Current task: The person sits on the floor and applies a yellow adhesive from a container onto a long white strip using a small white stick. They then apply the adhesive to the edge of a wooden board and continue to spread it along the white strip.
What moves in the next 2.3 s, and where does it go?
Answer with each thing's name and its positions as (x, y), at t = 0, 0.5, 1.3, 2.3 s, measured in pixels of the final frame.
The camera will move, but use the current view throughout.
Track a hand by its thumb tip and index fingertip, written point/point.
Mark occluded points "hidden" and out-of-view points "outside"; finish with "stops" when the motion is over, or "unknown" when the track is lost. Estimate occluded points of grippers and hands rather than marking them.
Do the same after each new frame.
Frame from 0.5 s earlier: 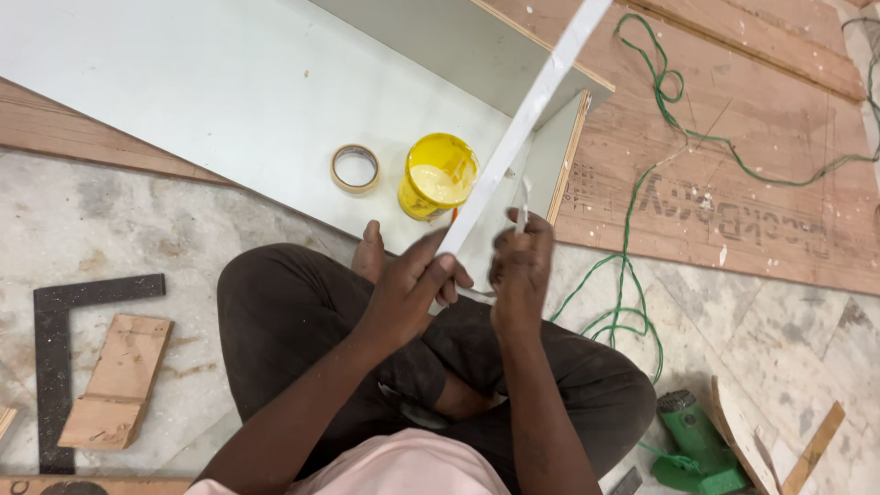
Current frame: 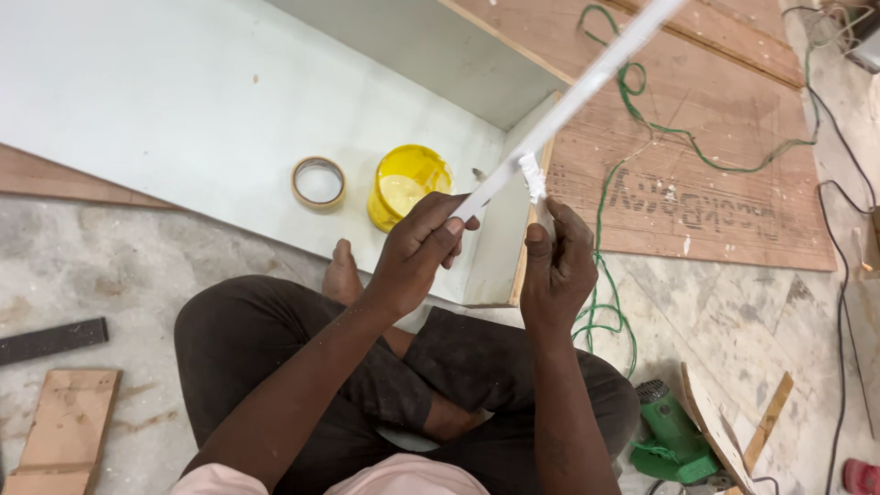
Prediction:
long white edge strip: (569, 104) (546, 106) (670, 84) (623, 101)
small white applicator stick: (539, 197) (506, 216) (663, 135) (632, 136)
left hand: (457, 222)/(478, 202) (455, 228)/(474, 204) (460, 241)/(483, 206) (461, 246)/(484, 214)
right hand: (532, 227)/(555, 206) (511, 240)/(522, 218) (652, 181)/(676, 146) (629, 182)/(646, 144)

